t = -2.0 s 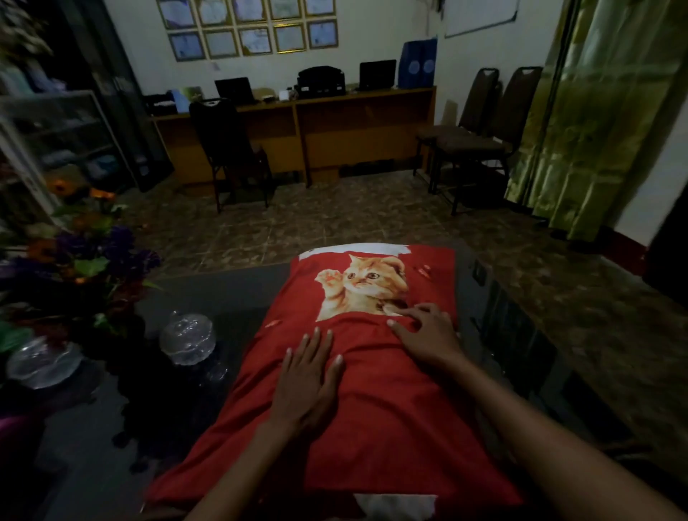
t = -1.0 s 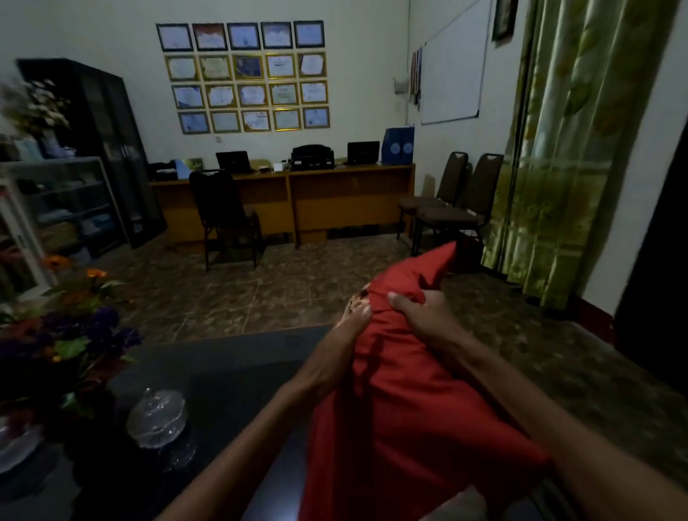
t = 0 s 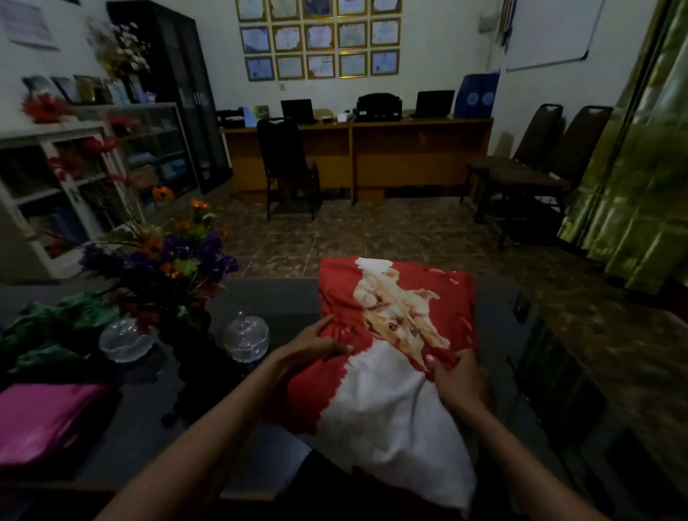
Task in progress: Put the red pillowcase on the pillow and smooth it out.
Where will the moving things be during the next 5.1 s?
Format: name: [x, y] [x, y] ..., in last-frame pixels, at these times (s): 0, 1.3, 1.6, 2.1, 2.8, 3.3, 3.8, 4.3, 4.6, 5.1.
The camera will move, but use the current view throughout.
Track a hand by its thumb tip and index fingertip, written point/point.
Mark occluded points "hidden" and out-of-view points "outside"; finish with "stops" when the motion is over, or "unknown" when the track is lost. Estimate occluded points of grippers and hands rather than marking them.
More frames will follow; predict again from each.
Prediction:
pillow in red cat-print pillowcase: [389, 365] [404, 384] [403, 373] [409, 374] [411, 372] [407, 367] [412, 363] [413, 373] [417, 372] [414, 378]
left hand: [351, 354]/[335, 318] [319, 379]/[316, 371] [353, 342]/[344, 344] [358, 324]/[356, 322] [396, 416]/[368, 371] [396, 424]/[371, 376] [395, 375]/[371, 343] [389, 387]/[367, 351] [391, 390]/[369, 353] [346, 363]/[336, 377]
right hand: [432, 355]/[453, 354] [376, 359]/[378, 363] [393, 355]/[392, 357] [390, 358]/[391, 356] [409, 328]/[409, 330] [414, 323]/[413, 327] [408, 295]/[403, 297] [405, 283]/[407, 281] [407, 293]/[410, 294] [421, 350]/[412, 347]

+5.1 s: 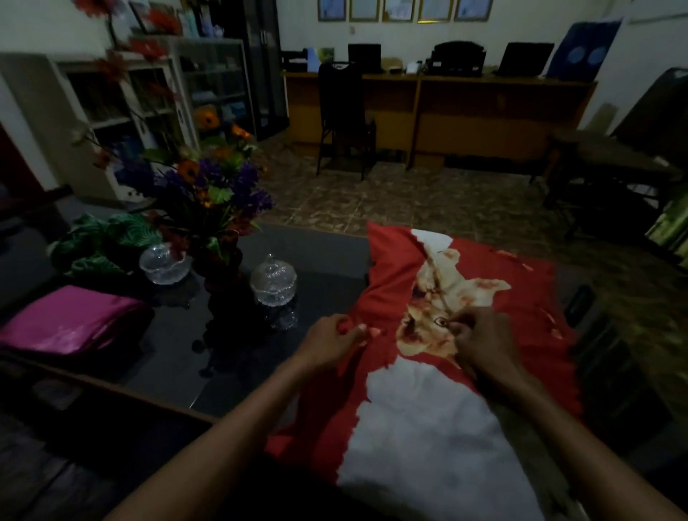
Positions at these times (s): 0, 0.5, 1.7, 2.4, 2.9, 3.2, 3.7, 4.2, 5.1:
pillow in red cat-print pillowcase: [443, 357] [439, 358] [454, 376] [441, 382] [446, 382] [450, 383] [452, 387] [450, 385] [456, 380]
left hand: [370, 325]/[356, 338] [356, 364]/[328, 384] [349, 419]/[329, 408] [274, 440]/[270, 437] [316, 428]/[305, 426] [327, 433]/[317, 406] [344, 479]/[321, 432] [343, 399]/[332, 400] [383, 336]/[369, 335]
right hand: [457, 328]/[446, 323] [455, 349]/[444, 342] [347, 430]/[360, 425] [335, 454]/[344, 454] [395, 403]/[393, 410] [424, 405]/[421, 407] [370, 479]/[377, 467] [416, 484]/[428, 484] [427, 410]/[442, 431]

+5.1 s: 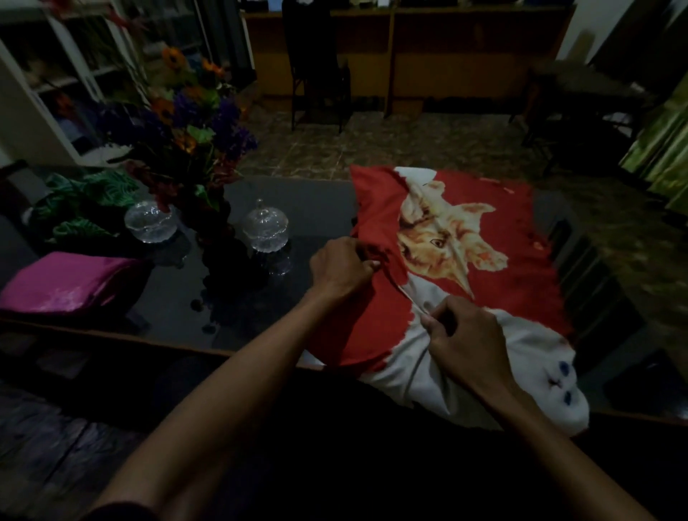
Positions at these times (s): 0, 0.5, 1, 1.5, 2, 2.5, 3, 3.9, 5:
left hand: [379, 260]/[366, 262] [363, 322]/[344, 306] [375, 345]/[344, 317] [378, 358]/[356, 362] [370, 357]/[352, 358] [387, 346]/[361, 350] [383, 335]/[353, 345] [386, 342]/[360, 337] [349, 329]/[329, 334]
right hand: [425, 317]/[440, 329] [430, 316]/[441, 316] [487, 382]/[491, 376] [489, 372]/[483, 354] [412, 299]/[411, 295] [434, 286]/[428, 278] [421, 248]/[426, 237] [365, 232]/[362, 225] [421, 271]/[426, 262]

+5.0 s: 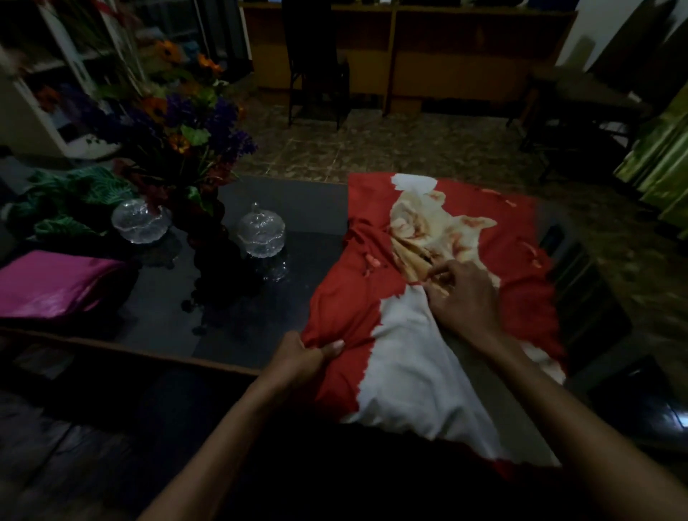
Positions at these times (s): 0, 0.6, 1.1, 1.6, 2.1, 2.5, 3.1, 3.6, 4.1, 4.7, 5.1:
pillow in red cat-print pillowcase: [439, 301] [440, 306] [444, 305] [438, 305] [448, 307] [445, 304] [443, 303] [432, 305] [432, 302] [436, 325] [430, 287]
left hand: [347, 344]/[325, 346] [339, 362]/[330, 367] [390, 319]/[385, 273] [474, 303]/[461, 306] [493, 295]/[493, 279] [485, 283]/[478, 281] [447, 274]/[455, 265] [473, 336]/[451, 331] [386, 296]/[364, 278] [401, 339]/[365, 299] [392, 285]/[362, 259]
right hand: [423, 285]/[429, 275] [459, 286]/[464, 278] [519, 309]/[527, 306] [526, 321]/[532, 315] [536, 281]/[540, 272] [532, 308]/[538, 292] [508, 296]/[512, 281] [488, 288]/[487, 278] [448, 303]/[461, 293] [448, 304]/[466, 325] [392, 234]/[399, 243]

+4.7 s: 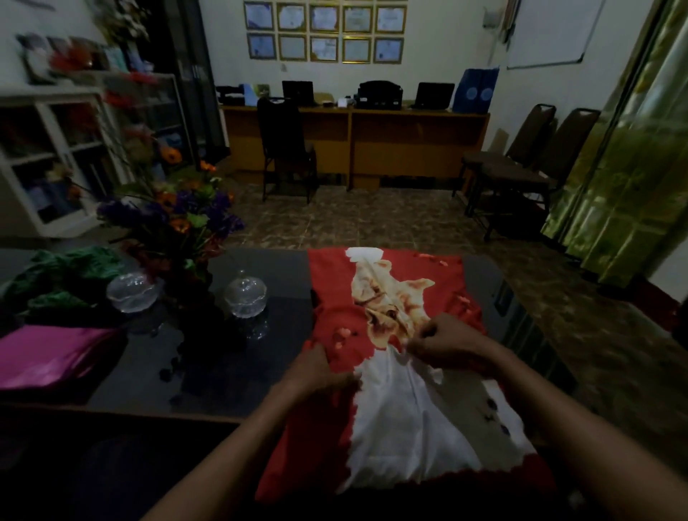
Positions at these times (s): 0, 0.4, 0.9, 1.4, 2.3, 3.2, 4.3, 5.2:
pillow in red cat-print pillowcase: [396, 360] [391, 331] [388, 326] [384, 320] [381, 316] [382, 307] [393, 298] [390, 309]
left hand: [368, 372]/[338, 346] [359, 331]/[334, 312] [347, 330]/[325, 321] [319, 328]/[313, 326] [331, 310]/[312, 301] [354, 291]/[337, 291] [368, 262]/[352, 253] [370, 269]/[355, 255]
right hand: [402, 341]/[419, 357] [358, 290]/[364, 298] [341, 272]/[346, 266] [314, 272]/[319, 273] [328, 267]/[333, 267] [338, 236]/[344, 243] [373, 249]/[373, 246] [379, 243]/[379, 247]

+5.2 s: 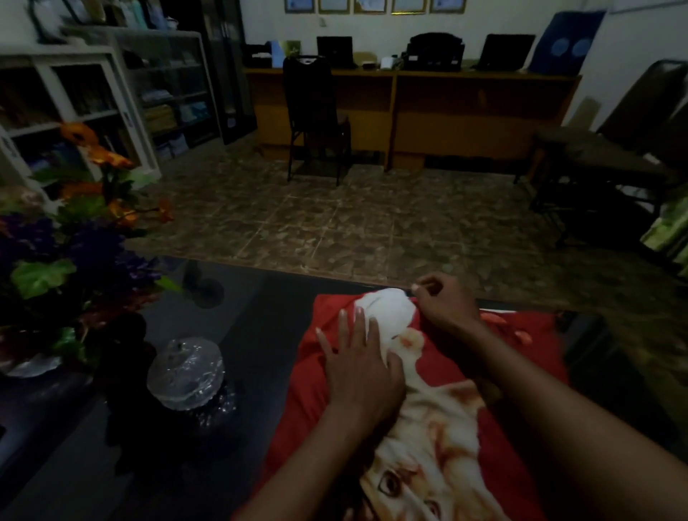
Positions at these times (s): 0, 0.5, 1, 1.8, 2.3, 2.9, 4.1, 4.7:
pillow in red cat-print pillowcase: [425, 424] [400, 412] [403, 403] [400, 419] [397, 422] [406, 433] [402, 483] [402, 483]
left hand: [393, 348]/[371, 312] [442, 310]/[420, 288] [515, 364]/[484, 333] [516, 406]/[482, 361] [477, 349]/[456, 312] [473, 359]/[452, 321] [540, 418]/[516, 367] [524, 498]/[503, 424]
right hand: [413, 289]/[414, 294] [464, 330]/[466, 324] [490, 308]/[491, 319] [522, 303]/[520, 311] [482, 305]/[492, 316] [466, 284]/[469, 295] [543, 518]/[559, 456] outside

